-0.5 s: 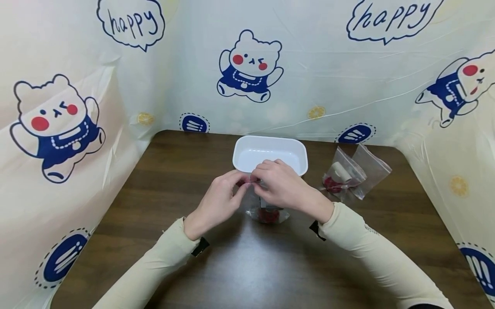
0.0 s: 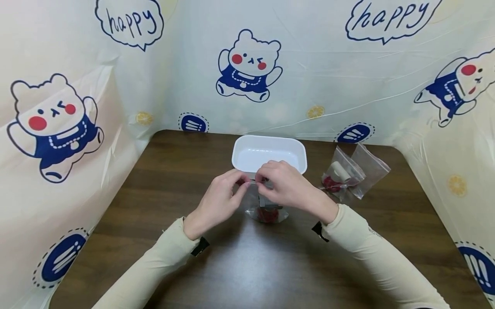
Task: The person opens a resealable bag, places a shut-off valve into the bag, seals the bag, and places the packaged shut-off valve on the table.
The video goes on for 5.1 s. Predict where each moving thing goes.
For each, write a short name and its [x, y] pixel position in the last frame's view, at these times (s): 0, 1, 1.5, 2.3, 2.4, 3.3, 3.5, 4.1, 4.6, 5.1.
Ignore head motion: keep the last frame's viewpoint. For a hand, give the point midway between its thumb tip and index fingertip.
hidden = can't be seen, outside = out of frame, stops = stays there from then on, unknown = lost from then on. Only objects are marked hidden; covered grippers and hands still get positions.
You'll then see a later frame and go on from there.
right hand: [252, 184] [261, 185] [266, 186] [275, 187] [276, 187] [287, 188] [291, 188] [278, 187] [263, 187] [260, 188]

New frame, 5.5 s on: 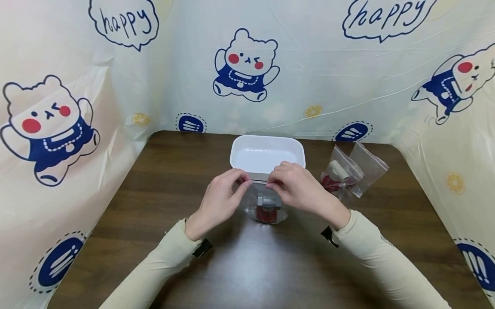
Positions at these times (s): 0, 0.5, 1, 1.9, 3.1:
clear resealable bag with red-handled metal shut-off valve: [267, 203] [269, 203] [278, 197] [308, 193] [325, 177]
right hand: [260, 187] [264, 187] [275, 181] [308, 174] [321, 158]

